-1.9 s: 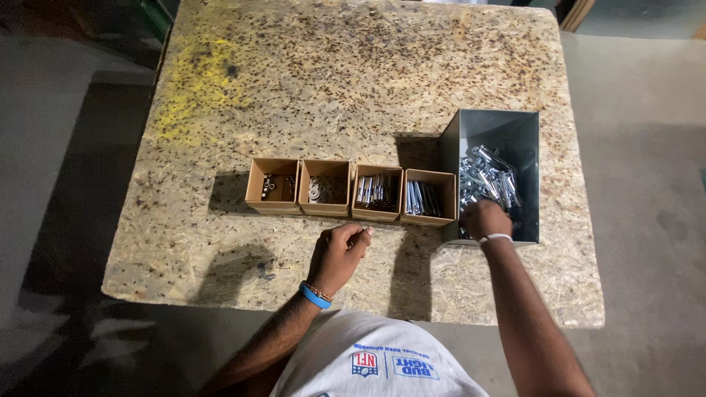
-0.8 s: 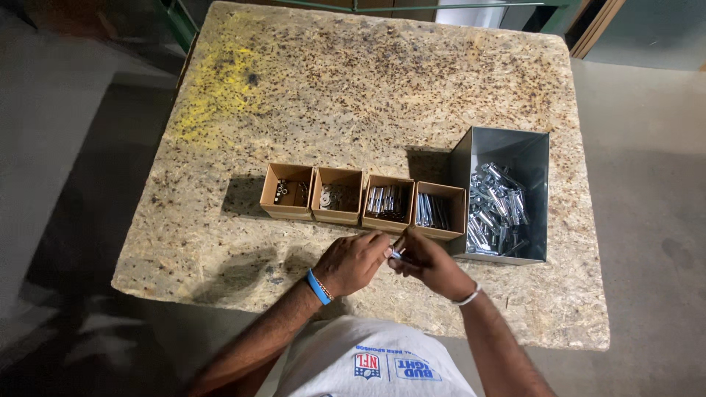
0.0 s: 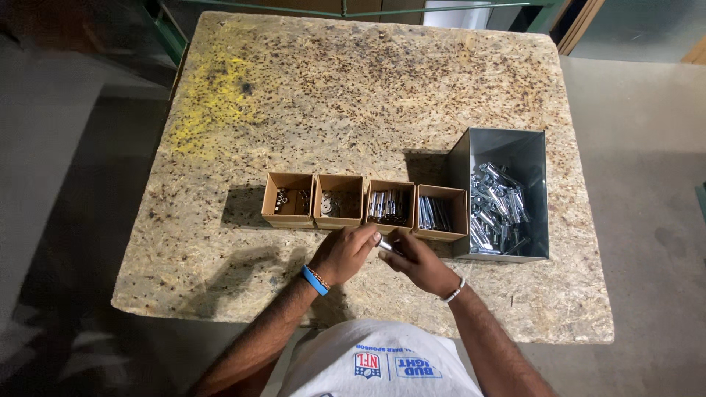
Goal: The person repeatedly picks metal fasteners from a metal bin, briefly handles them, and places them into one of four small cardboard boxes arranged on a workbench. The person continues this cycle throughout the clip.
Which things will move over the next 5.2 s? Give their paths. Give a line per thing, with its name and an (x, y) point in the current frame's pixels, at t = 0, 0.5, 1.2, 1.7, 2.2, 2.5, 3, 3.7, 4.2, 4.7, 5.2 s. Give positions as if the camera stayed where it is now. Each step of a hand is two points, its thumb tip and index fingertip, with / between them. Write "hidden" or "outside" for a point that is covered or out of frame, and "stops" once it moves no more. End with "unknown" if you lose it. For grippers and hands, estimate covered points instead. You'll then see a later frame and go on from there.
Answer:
silver anchor bolt: (385, 245) (378, 238) (375, 221) (352, 201) (364, 219) (386, 233) (441, 230) (432, 205) hidden hidden hidden
silver metal sleeve: hidden hidden hidden hidden hidden hidden (402, 196) (384, 202) hidden hidden hidden
left hand: (377, 236)/(372, 248) (371, 227)/(366, 241) (333, 202)/(326, 205) (293, 197)/(289, 184) (353, 230)/(354, 231) (381, 231)/(383, 233) (404, 200)/(396, 202) (387, 198)/(376, 210) (376, 232)/(365, 255) (386, 232)/(374, 255) (401, 249)/(400, 241)
right hand: (387, 257)/(389, 244) (385, 236)/(375, 241) (373, 227)/(374, 217) (348, 208)/(348, 197) (364, 226)/(360, 213) (379, 240)/(381, 221) (436, 244)/(435, 231) (432, 211)/(434, 202) (482, 224)/(488, 223) (480, 231)/(485, 233) (455, 230)/(445, 226)

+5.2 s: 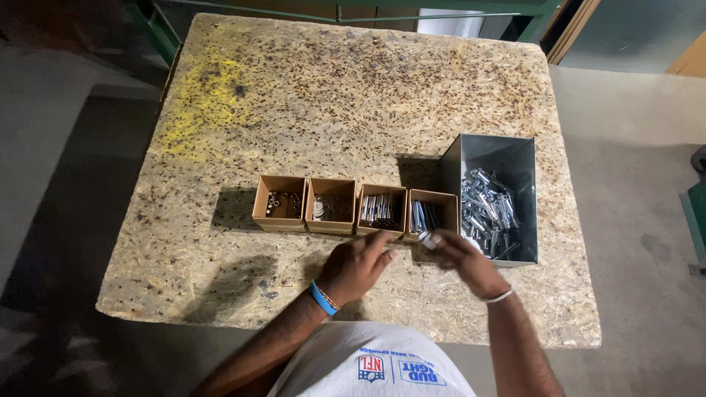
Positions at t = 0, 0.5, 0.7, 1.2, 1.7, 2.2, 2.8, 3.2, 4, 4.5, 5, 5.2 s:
silver anchor bolt: (428, 240) (391, 262) (381, 255) (380, 254) (371, 249) (365, 243) (355, 221) (357, 217) (406, 239) (436, 215) hidden hidden
left hand: (390, 252)/(390, 245) (381, 262)/(385, 258) (374, 251)/(372, 254) (367, 246)/(368, 253) (363, 239)/(364, 248) (358, 233)/(350, 244) (300, 200)/(293, 195) (317, 216)/(318, 217) (399, 199)/(391, 204) (386, 196)/(381, 204) (389, 213)/(382, 221) (385, 224)/(378, 232)
right hand: (444, 233)/(435, 229) (393, 273)/(397, 261) (391, 263)/(380, 248) (378, 267)/(382, 241) (375, 251)/(363, 248) (360, 254)/(365, 245) (349, 226)/(352, 223) (360, 225)/(353, 221) (402, 250)/(401, 242) (432, 224)/(439, 217) (446, 212)/(447, 203) (483, 219)/(483, 216)

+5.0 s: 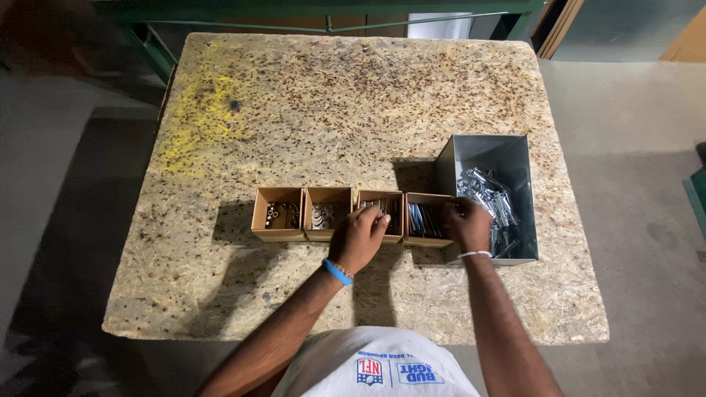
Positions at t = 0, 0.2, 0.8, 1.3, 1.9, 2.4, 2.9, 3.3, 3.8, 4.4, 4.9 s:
silver anchor bolt: hidden hidden hidden (414, 243) (392, 267) (385, 254) (384, 258) (377, 252) (378, 254) (371, 247) (370, 237)
left hand: (384, 219)/(378, 227) (381, 230)/(375, 238) (381, 243)/(376, 250) (395, 245)/(399, 233) (385, 262)/(383, 262) (376, 246)/(372, 256) (373, 239)/(370, 249) (371, 241)/(372, 251) (370, 242)/(373, 252) (363, 237)/(358, 251) (341, 217)/(341, 237)
right hand: (443, 214)/(444, 205) (481, 219)/(482, 216) (470, 234)/(471, 235) (437, 246)/(423, 243) (386, 260)/(380, 276) (381, 273)/(380, 254) (381, 250)/(369, 248) (381, 255)/(370, 252) (373, 267)/(372, 256) (372, 249)/(365, 252) (365, 248)/(370, 239)

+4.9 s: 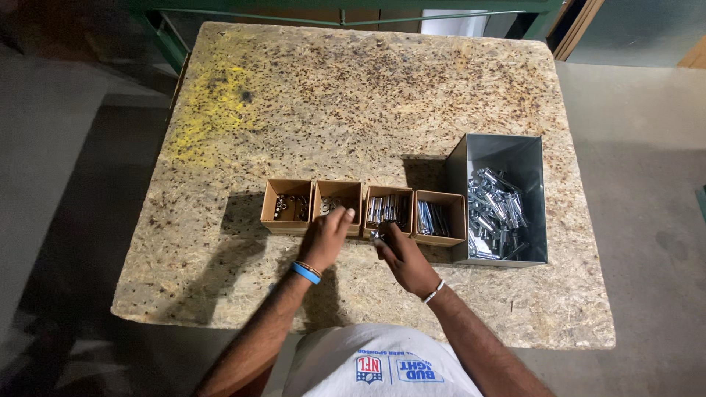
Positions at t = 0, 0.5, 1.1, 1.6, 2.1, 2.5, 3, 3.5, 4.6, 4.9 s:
silver anchor bolt: (377, 235) (367, 212) (370, 231) (417, 245) (445, 226) hidden hidden hidden hidden hidden
left hand: (349, 213)/(347, 234) (294, 209)/(290, 199) (360, 235)/(359, 238) (404, 206)/(399, 216) (396, 197)/(391, 204) (408, 229)/(396, 243) (402, 246)/(391, 263) (394, 248)/(383, 266) (386, 255)/(387, 257) (369, 237)/(365, 251)
right hand: (372, 245)/(377, 236) (365, 217)/(363, 213) (373, 237)/(367, 223) (419, 256)/(415, 250) (441, 233)/(444, 226) (455, 218)/(459, 201) (470, 247)/(466, 245) (474, 247)/(467, 247) (397, 272)/(387, 265) (377, 259)/(379, 248)

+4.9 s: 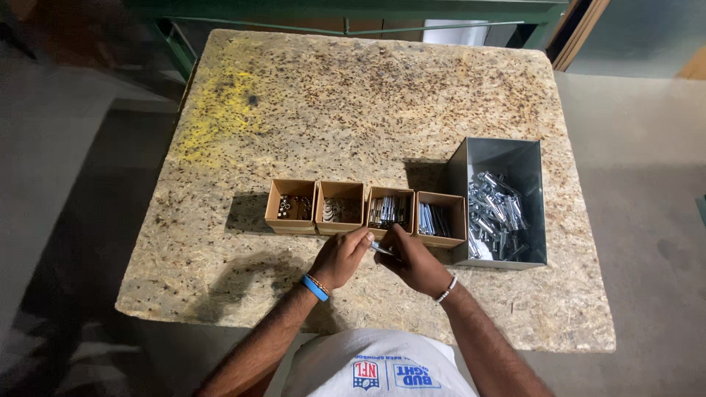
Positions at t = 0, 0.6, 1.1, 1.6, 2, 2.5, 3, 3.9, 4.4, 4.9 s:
silver anchor bolt: (382, 249) (376, 243) (372, 236) (368, 232) (370, 216) (362, 208) (383, 229) (428, 210) hidden hidden
left hand: (371, 235)/(367, 249) (365, 226)/(360, 247) (366, 220)/(358, 241) (359, 218)/(356, 237) (315, 201)/(309, 203) (304, 211)/(300, 198) (383, 229)/(386, 236) (395, 197)/(388, 206) (399, 218)/(389, 236) (403, 227)/(394, 244)
right hand: (379, 258)/(380, 247) (374, 251)/(376, 246) (362, 246)/(371, 238) (369, 235)/(368, 238) (367, 223)/(372, 218) (352, 213)/(364, 210) (382, 239)/(382, 224) (427, 216)/(431, 212) (483, 243)/(486, 245) (485, 238)/(487, 238)

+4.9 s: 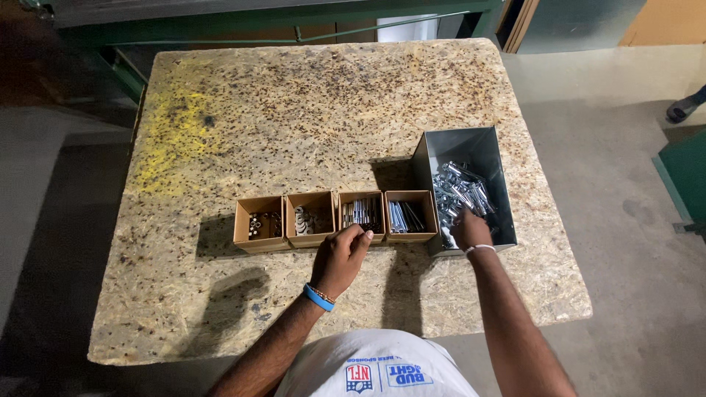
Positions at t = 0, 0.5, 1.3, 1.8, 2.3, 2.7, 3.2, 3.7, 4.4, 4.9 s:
silver anchor bolt: hidden (399, 240) (357, 250) (360, 249) (354, 246) (353, 248) (355, 236) (340, 218) (399, 237) (403, 208)
left hand: (367, 230)/(362, 248) (381, 244)/(384, 237) (350, 242)/(345, 256) (350, 240)/(344, 256) (347, 237)/(342, 251) (345, 238)/(340, 252) (291, 213)/(289, 222) (292, 232)/(289, 234) (368, 199)/(361, 210) (374, 198)/(366, 208)
right hand: (456, 225)/(459, 225) (409, 235)/(405, 233) (365, 247)/(361, 255) (358, 265)/(359, 236) (354, 248)/(345, 242) (358, 249)/(347, 248) (361, 237)/(356, 241) (343, 223)/(341, 222) (401, 248)/(397, 242) (403, 207)/(401, 204)

